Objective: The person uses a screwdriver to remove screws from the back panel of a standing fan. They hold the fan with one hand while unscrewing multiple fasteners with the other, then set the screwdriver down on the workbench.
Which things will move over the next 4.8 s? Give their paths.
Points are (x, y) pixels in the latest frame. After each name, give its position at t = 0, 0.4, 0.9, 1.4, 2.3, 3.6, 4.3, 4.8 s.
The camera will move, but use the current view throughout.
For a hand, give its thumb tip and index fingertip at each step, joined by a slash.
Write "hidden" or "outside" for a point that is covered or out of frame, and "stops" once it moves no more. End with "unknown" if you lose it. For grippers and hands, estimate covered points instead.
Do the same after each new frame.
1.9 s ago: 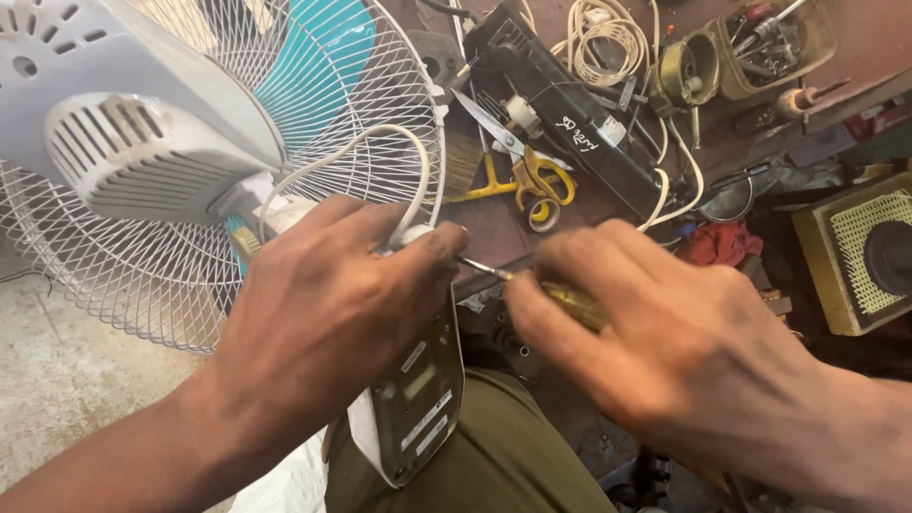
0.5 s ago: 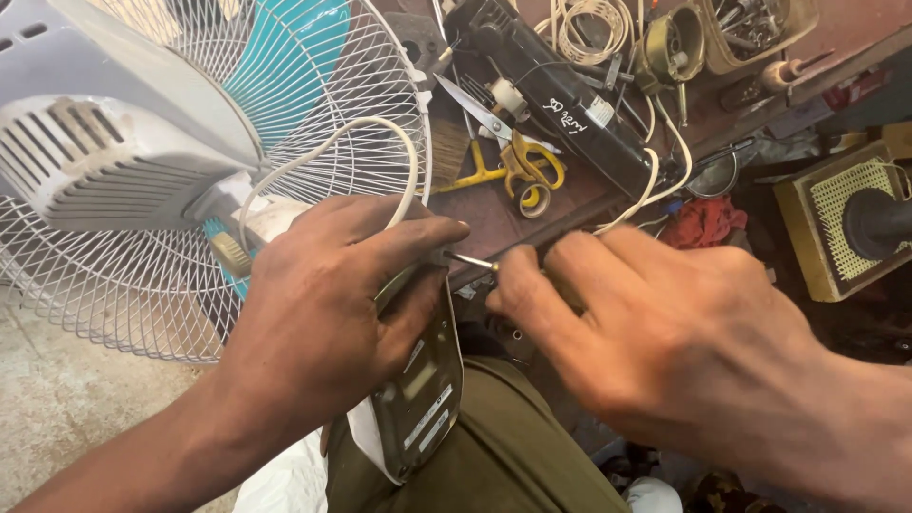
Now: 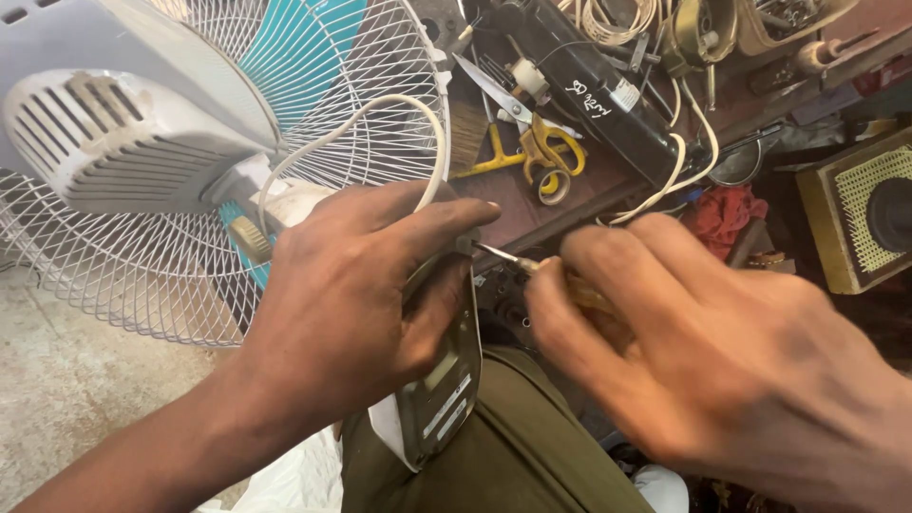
white fan with teal blades: (245, 178) (249, 181) (246, 181) (245, 182) (238, 177) (252, 172) (354, 158) (296, 153)
yellow-handled screwdriver: (556, 279) (555, 280) (526, 270) (537, 284) (537, 278) (530, 280) outside (734, 29)
left hand: (458, 269)/(481, 207) (448, 278)/(485, 198) (444, 283)/(480, 206) (441, 314)/(478, 216) (436, 308)/(467, 216) (436, 300)/(466, 211) (415, 310)/(468, 247) (314, 295)/(330, 257)
right hand: (593, 315)/(556, 253) (613, 319)/(552, 250) (603, 302)/(560, 240) (580, 317)/(581, 261) (579, 312)/(554, 258) (584, 340)/(569, 279) outside (720, 47)/(740, 27)

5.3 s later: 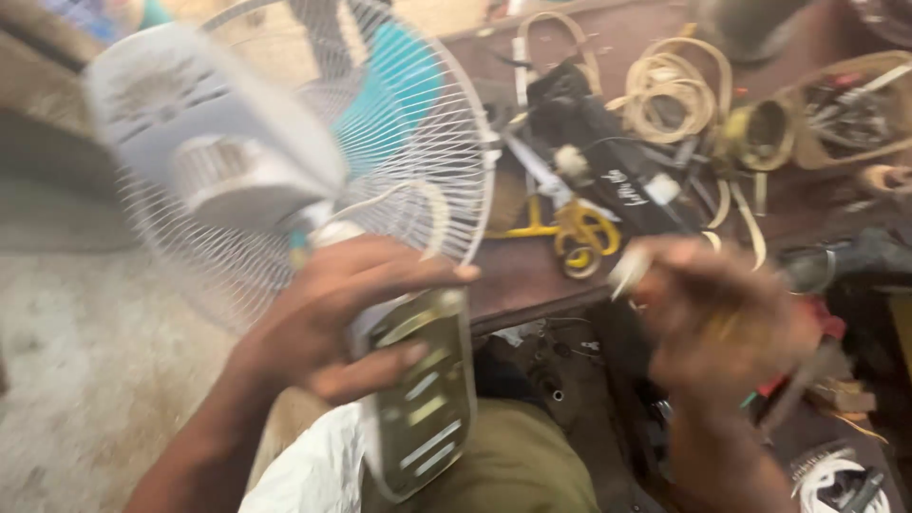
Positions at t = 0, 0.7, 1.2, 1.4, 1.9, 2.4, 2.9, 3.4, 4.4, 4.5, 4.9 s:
white fan with teal blades: (314, 221) (241, 227) (242, 227) (249, 223) (262, 211) (261, 210) (260, 209) (253, 208) (259, 210) stops
yellow-handled screwdriver: (712, 325) (446, 462) (429, 471) (427, 472) (470, 383) (480, 402) (434, 359) (478, 391) (440, 356) (462, 377) (458, 375)
translucent rubber foot with screw: (450, 301) (435, 296) (423, 293) (417, 292) (426, 281) (429, 276) (426, 278) (423, 277) (430, 271) stops
translucent rubber foot with screw: (627, 271) (401, 331) (402, 333) (390, 344) (395, 334) (399, 324) (393, 319) (392, 323) (400, 313) stops
left hand: (404, 358)/(453, 274) (375, 389)/(416, 285) (376, 393)/(411, 291) (386, 387)/(410, 313) (387, 351)/(411, 309) (395, 341)/(409, 305) (390, 342)/(405, 294) (390, 341)/(400, 297) (403, 330)/(409, 289) (402, 331)/(409, 289) (400, 332)/(417, 280)
right hand: (656, 261)/(684, 243) (398, 351)/(406, 360) (396, 358)/(403, 365) (410, 366)/(421, 375) (502, 414)/(486, 370) (483, 414)/(457, 369) (465, 439)/(445, 357) (512, 453)/(469, 364) (458, 404)/(455, 329) (472, 420)/(455, 348) (472, 451)/(447, 362)

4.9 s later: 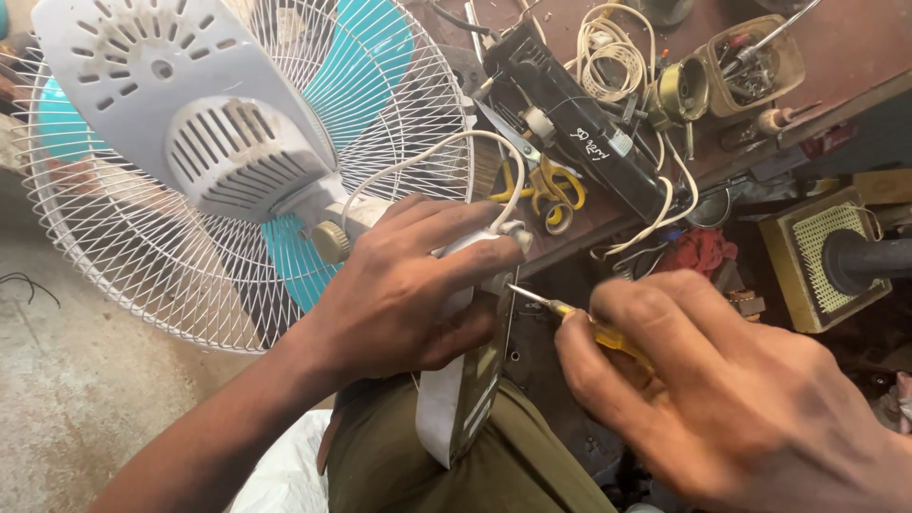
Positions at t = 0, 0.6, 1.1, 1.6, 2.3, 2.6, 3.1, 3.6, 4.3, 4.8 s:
white fan with teal blades: (322, 200) (316, 202) (316, 203) (328, 208) (319, 206) (327, 210) (329, 198) (342, 199) stops
yellow-handled screwdriver: (587, 325) (563, 297) (561, 309) (558, 314) (540, 339) (545, 338) (558, 327) (560, 330) (565, 331) (554, 336)
translucent rubber foot with screw: (522, 238) (517, 236) (516, 242) (521, 246) (512, 255) (514, 263) (521, 251) stops
translucent rubber foot with screw: (496, 284) (499, 272) (494, 283) (493, 287) (478, 304) (483, 307) (491, 297) (494, 299) (492, 299) (491, 307)
left hand: (484, 306)/(512, 247) (495, 295)/(486, 205) (495, 296)/(483, 212) (502, 297)/(485, 217) (493, 311)/(476, 224) (498, 313)/(485, 229) (505, 306)/(489, 221) stops
right hand: (618, 391)/(578, 314) (603, 344)/(588, 300) (600, 369)/(579, 295) (597, 366)/(573, 297) (575, 382)/(557, 343) (612, 390)/(579, 326) (603, 365)/(587, 322) (596, 368)/(577, 310) (587, 379)/(579, 325) (612, 408)/(579, 344)

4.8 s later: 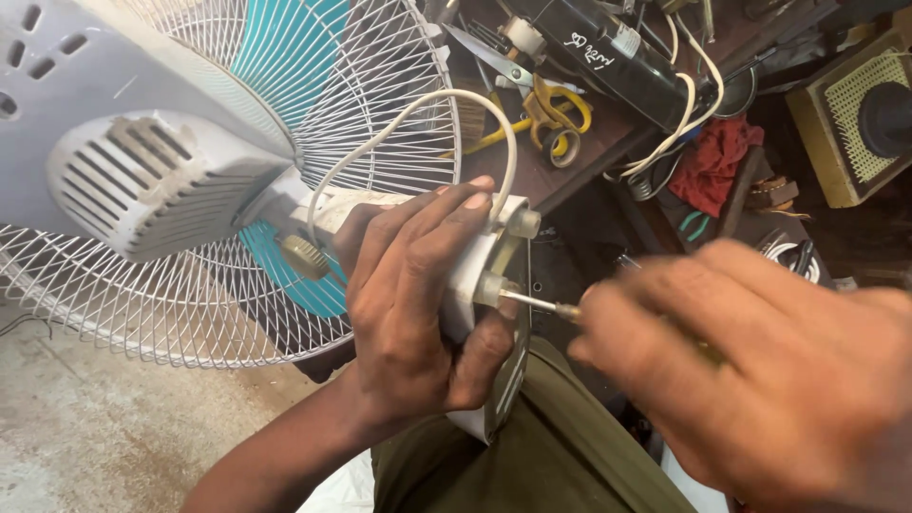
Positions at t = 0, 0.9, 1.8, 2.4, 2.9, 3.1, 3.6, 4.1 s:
white fan with teal blades: (282, 200) (284, 202) (407, 169) (323, 195) (342, 226) (359, 261) (359, 315) (381, 343)
yellow-handled screwdriver: (573, 312) (569, 314) outside outside (667, 211) (658, 349) (603, 443) (619, 439)
translucent rubber foot with screw: (523, 222) (527, 226) (517, 229) (412, 232) (461, 176) (446, 195) hidden hidden
translucent rubber foot with screw: (493, 291) (491, 290) (470, 293) (367, 286) (397, 228) (353, 277) (294, 290) hidden
translucent rubber foot with screw: hidden hidden hidden hidden (699, 182) (607, 363) (553, 417) (567, 413)
left hand: (509, 291)/(474, 198) (511, 295)/(475, 200) (513, 293)/(458, 227) (457, 339)/(409, 319) (494, 376)/(448, 327) (470, 427)/(454, 349) (494, 454)/(474, 385) (526, 445)/(503, 397)
right hand: (652, 384)/(604, 320) (602, 361)/(586, 310) outside outside (722, 189)/(717, 170) (629, 362)/(612, 334) (556, 432)/(567, 405) (573, 431)/(580, 400)

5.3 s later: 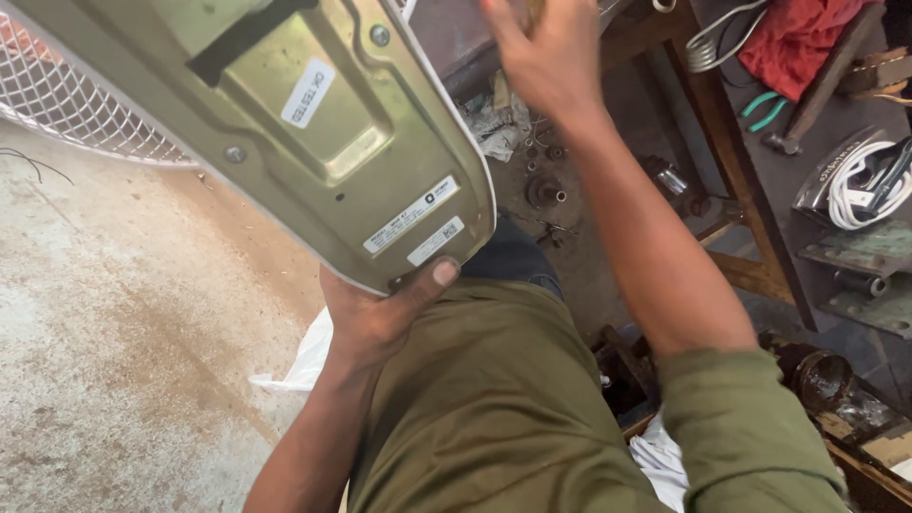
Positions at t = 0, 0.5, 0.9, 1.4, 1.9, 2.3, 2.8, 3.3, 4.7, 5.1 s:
white fan with teal blades: (271, 100) (264, 102) (270, 93) (281, 88) (276, 86) (275, 80) (285, 77) (285, 95) (312, 106) (306, 98)
yellow-handled screwdriver: hidden (604, 289) (531, 313) (469, 326) (437, 331) (553, 311) (536, 307) (513, 283) (513, 256) hidden
left hand: (450, 263)/(420, 203) (446, 259)/(417, 201) (446, 257)/(422, 203) (439, 249)/(409, 194) (436, 248)/(414, 203) (444, 261)/(418, 201) (378, 247)/(373, 176) (331, 241)/(362, 181) (437, 282)/(455, 140) (436, 272)/(449, 140)

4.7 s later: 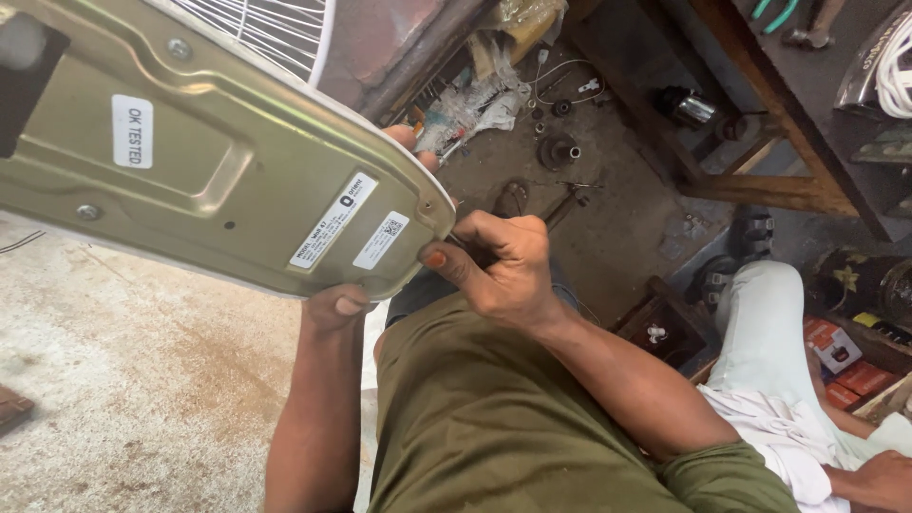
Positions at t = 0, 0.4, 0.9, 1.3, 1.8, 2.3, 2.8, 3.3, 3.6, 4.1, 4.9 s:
white fan with teal blades: (178, 143) (167, 135) (186, 117) (129, 145) (101, 144) (99, 119) (143, 135) (163, 137) (158, 130) (157, 129) (195, 133)
left hand: (365, 298)/(363, 135) (361, 288)/(357, 137) (417, 274)/(356, 205) (275, 234)/(330, 147) (355, 246)/(367, 206) (338, 236)/(366, 184) (317, 299)/(401, 179) (362, 171)/(397, 112) (352, 158)/(384, 87) (345, 172)/(376, 53) (348, 118)/(356, 47)
right hand: (430, 254)/(448, 258) (431, 247)/(425, 225) (436, 230)/(445, 237) (414, 263)/(423, 261) (410, 274)/(435, 284) (443, 277)/(458, 290) (423, 269)/(436, 265) (427, 211)/(431, 215) (425, 189)/(456, 207) (431, 156)/(462, 177) (464, 156)/(438, 154)

